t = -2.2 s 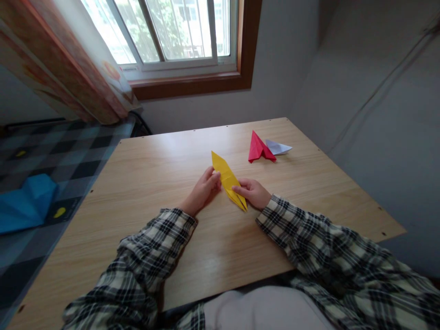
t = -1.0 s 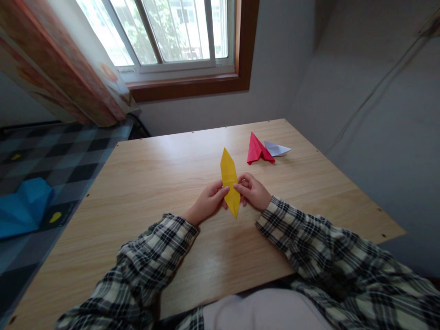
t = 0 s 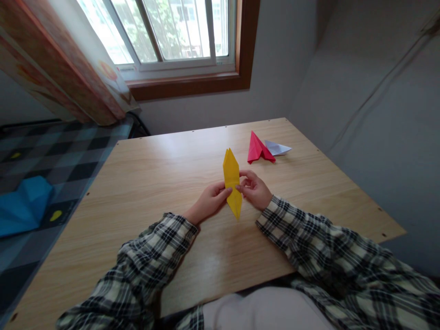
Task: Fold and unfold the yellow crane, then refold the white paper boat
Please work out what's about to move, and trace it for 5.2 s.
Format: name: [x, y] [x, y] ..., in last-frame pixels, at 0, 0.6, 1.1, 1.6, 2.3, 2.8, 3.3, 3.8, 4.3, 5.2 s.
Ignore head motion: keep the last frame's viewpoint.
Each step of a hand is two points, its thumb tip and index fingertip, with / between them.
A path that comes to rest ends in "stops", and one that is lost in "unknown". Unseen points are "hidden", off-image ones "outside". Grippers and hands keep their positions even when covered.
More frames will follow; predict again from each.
yellow paper crane: [232, 183] [231, 185] [232, 185] [230, 182] [251, 164] [231, 193] [230, 186] [229, 178] [229, 176] [236, 193]
left hand: [235, 190]/[239, 189] [232, 188]/[239, 187] [230, 185]/[238, 187] [233, 187]/[238, 186] [226, 181]/[224, 189] [226, 182]/[229, 188] [227, 184]/[228, 188] [229, 186]/[232, 188] [234, 189]/[236, 188] [237, 198]/[237, 203]
right hand: [234, 187]/[235, 175] [237, 186]/[231, 183] [239, 187]/[232, 185] [238, 184]/[240, 181] [247, 172]/[248, 171] [239, 188]/[233, 186] [238, 190]/[234, 190] [234, 188]/[239, 184] [233, 189]/[240, 180] [236, 183]/[235, 190]

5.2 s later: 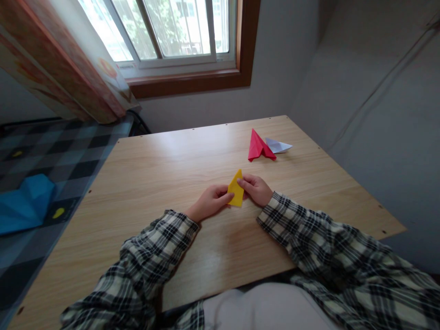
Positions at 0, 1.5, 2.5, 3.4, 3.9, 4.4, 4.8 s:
yellow paper crane: [236, 190] [229, 174] [234, 176] [234, 174] [234, 173] [232, 179] [233, 188]
left hand: [237, 195]/[238, 200] [229, 181]/[229, 185] [232, 186]/[230, 189] [233, 186]/[234, 186] [232, 185]/[232, 186] [232, 185]/[230, 180] [232, 185]/[227, 194]
right hand: [236, 180]/[235, 188] [233, 189]/[234, 186] [233, 185]/[236, 184] [234, 183]/[235, 173] [233, 183]/[238, 181] [232, 188]/[233, 183] [232, 185]/[233, 189]

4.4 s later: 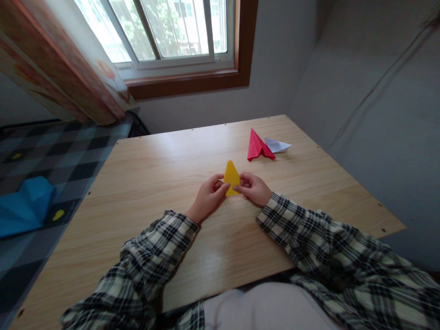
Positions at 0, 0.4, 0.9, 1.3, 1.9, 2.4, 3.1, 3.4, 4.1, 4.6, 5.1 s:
yellow paper crane: [232, 179] [233, 188] [233, 178] [233, 176] [231, 179] [230, 181] [229, 181] [231, 183] [230, 182] stops
left hand: [231, 185]/[230, 180] [232, 185]/[227, 194] [234, 188]/[233, 183] [233, 187]/[232, 182] [231, 185]/[229, 180] [229, 185]/[229, 179] [231, 183]/[231, 182] [232, 185]/[231, 183] [230, 184]/[226, 177] [227, 181]/[228, 183] [229, 183]/[231, 183]
right hand: [232, 188]/[233, 184] [232, 185]/[233, 189] [237, 181]/[239, 164] [235, 184]/[235, 174] [237, 186]/[230, 182] [237, 184]/[234, 186] [237, 184]/[235, 184] [234, 185]/[240, 177] [234, 184]/[237, 169] [232, 188]/[230, 181] [235, 182]/[234, 172]

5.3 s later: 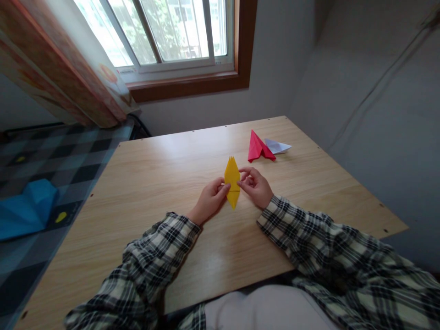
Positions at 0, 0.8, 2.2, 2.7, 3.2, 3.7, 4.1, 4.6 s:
yellow paper crane: [232, 182] [231, 185] [228, 180] [236, 180] [241, 191] [243, 208] [245, 209] [245, 206]
left hand: [232, 186]/[233, 186] [226, 184]/[230, 180] [227, 181]/[229, 184] [235, 186]/[235, 186] [237, 191]/[235, 198] [228, 187]/[230, 184] [230, 189]/[227, 187] [230, 187]/[229, 189]
right hand: [236, 182]/[238, 172] [237, 186]/[232, 184] [234, 188]/[231, 179] [233, 179]/[233, 177] [238, 173]/[234, 181] [228, 195]/[230, 203] [229, 194]/[228, 199] [231, 185]/[230, 191]

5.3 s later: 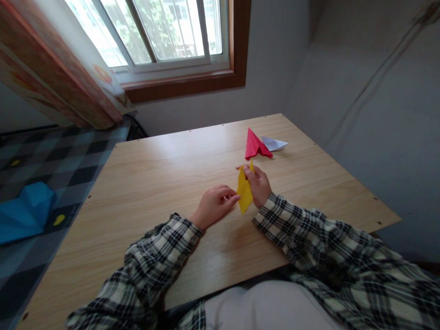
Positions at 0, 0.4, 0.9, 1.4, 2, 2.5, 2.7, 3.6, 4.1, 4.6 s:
yellow paper crane: [245, 190] [233, 178] [226, 180] [229, 181] [230, 183] [231, 181] [232, 181] [265, 158] stops
left hand: [239, 197]/[237, 201] [225, 179]/[226, 183] [216, 175]/[216, 182] [217, 175]/[216, 181] [219, 179]/[217, 184] [216, 178]/[218, 176] [215, 178]/[216, 174] [197, 185]/[201, 183] [197, 192]/[203, 189] [213, 205]/[212, 187]
right hand: [244, 167]/[236, 170] [250, 167]/[226, 168] [235, 179]/[230, 168] [242, 173]/[238, 162] [242, 176]/[238, 165] [244, 174]/[240, 165] [245, 172]/[241, 164] [281, 148]/[281, 142] [253, 169]/[249, 155] [228, 202]/[225, 182]

